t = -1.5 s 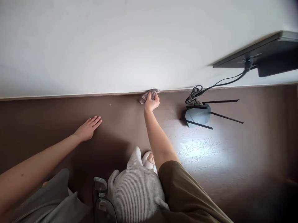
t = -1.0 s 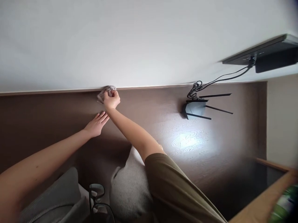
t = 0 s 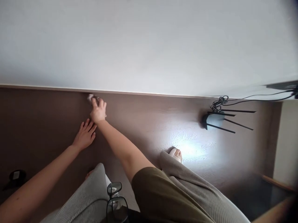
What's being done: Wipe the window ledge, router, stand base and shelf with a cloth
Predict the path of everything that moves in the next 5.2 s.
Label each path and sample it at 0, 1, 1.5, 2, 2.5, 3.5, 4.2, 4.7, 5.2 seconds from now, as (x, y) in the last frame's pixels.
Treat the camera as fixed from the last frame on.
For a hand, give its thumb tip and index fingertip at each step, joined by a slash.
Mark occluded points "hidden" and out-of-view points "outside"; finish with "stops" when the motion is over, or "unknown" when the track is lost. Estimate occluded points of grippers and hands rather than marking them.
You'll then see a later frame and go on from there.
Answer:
small gray-brown cleaning cloth: (93, 99) (97, 95) (129, 98) (93, 106) (55, 124) (79, 101) (53, 129) (60, 110) (57, 98)
left hand: (94, 132)/(98, 122) (95, 132)/(98, 122) (84, 137)/(89, 127) (66, 155)/(71, 147) (25, 150)/(17, 147) (28, 146)/(25, 143) (34, 150)/(36, 144) unknown
right hand: (97, 108)/(95, 99) (97, 100)/(98, 91) (130, 101)/(136, 96) (95, 107)/(96, 99) (66, 124)/(60, 116) (81, 111)/(79, 99) (57, 137)/(55, 126) (58, 108)/(54, 103) (64, 107)/(59, 97)

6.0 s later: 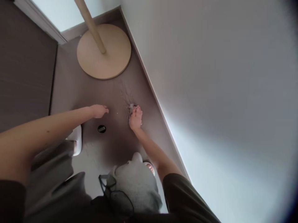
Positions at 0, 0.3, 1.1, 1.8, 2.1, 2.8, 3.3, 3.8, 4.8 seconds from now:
small gray-brown cleaning cloth: (133, 109) (111, 106) (111, 102) (125, 70) (133, 54) (101, 45) (127, 60) (127, 40) (99, 67)
left hand: (103, 112)/(107, 113) (101, 108)/(105, 111) (96, 98)/(100, 100) (83, 75)/(86, 75) (89, 74)/(90, 75) (94, 66)/(92, 57) (93, 65)/(90, 56) (93, 64)/(90, 56) (90, 62)/(87, 56)
right hand: (131, 115)/(133, 107) (113, 110)/(109, 104) (106, 108)/(111, 103) unknown

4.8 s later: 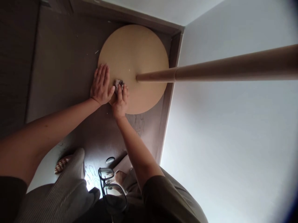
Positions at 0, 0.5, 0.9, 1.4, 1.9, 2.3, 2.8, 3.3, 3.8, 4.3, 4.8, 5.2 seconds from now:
small gray-brown cleaning cloth: (119, 86) (121, 99) (154, 34) (99, 69) (140, 45) (112, 86) (108, 100) (111, 94) (129, 121) (128, 121) (124, 126) (121, 124)
left hand: (115, 87)/(108, 67) (105, 87)/(100, 65) (105, 95)/(99, 73) (103, 95)/(95, 71) (103, 96)/(97, 72) (101, 94)/(92, 69) (100, 94)/(96, 70) (102, 94)/(98, 71) (106, 93)/(104, 77) (122, 121)/(119, 119) (109, 129)/(105, 123) (104, 120)/(106, 119)
right hand: (120, 96)/(120, 86) (125, 109)/(124, 99) (149, 49)/(156, 38) (107, 75)/(97, 70) (136, 58)/(137, 45) (121, 84)/(110, 80) (113, 102)/(108, 105) (115, 97)/(110, 99) (132, 122)/(130, 115) (134, 119)/(131, 117) (136, 124)/(136, 118) (141, 121)/(143, 120)

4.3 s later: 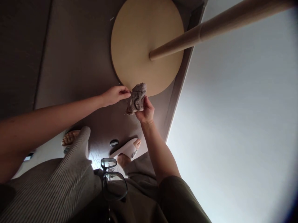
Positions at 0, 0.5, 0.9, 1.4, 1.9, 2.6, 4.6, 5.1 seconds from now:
small gray-brown cleaning cloth: (137, 98) (133, 101) (130, 101) (130, 99) (156, 94) (156, 20) outside outside
left hand: (132, 96)/(129, 96) (118, 100)/(115, 94) (113, 94)/(116, 92) (130, 93)/(134, 85) (122, 74)/(123, 66) (116, 66)/(118, 54) (116, 68)/(116, 50) (117, 70)/(118, 55)
right hand: (144, 96)/(141, 94) (146, 101)/(145, 97) (151, 99)/(153, 98) (136, 101)/(133, 103) (154, 91)/(156, 94) (144, 12)/(153, 6) (176, 1)/outside outside

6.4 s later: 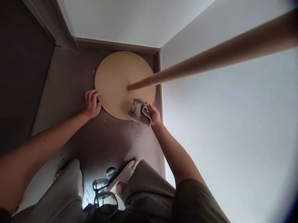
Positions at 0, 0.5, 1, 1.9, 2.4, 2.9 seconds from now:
small gray-brown cleaning cloth: (140, 111) hidden hidden (151, 113) (147, 123) (152, 127)
left hand: (101, 104)/(101, 95) (140, 114)/(143, 105) (140, 112)/(142, 103) (116, 80)/(121, 72) unknown

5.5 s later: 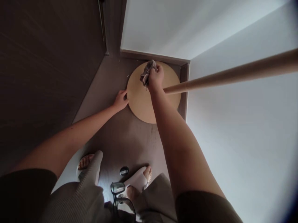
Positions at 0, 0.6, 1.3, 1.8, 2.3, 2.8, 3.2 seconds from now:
small gray-brown cleaning cloth: (148, 72) (128, 65) (133, 68) (117, 72) (115, 66) (115, 76) (108, 86)
left hand: (127, 99)/(130, 90) (122, 102)/(128, 95) (106, 108)/(109, 106) (107, 109)/(109, 106) (108, 110)/(108, 107) (107, 110)/(105, 109) (102, 110)/(100, 109)
right hand: (151, 65)/(149, 60) (124, 71)/(122, 64) (120, 64)/(120, 60) (115, 74)/(111, 71) (106, 74)/(100, 66) (117, 74)/(111, 68) (108, 96)/(99, 92)

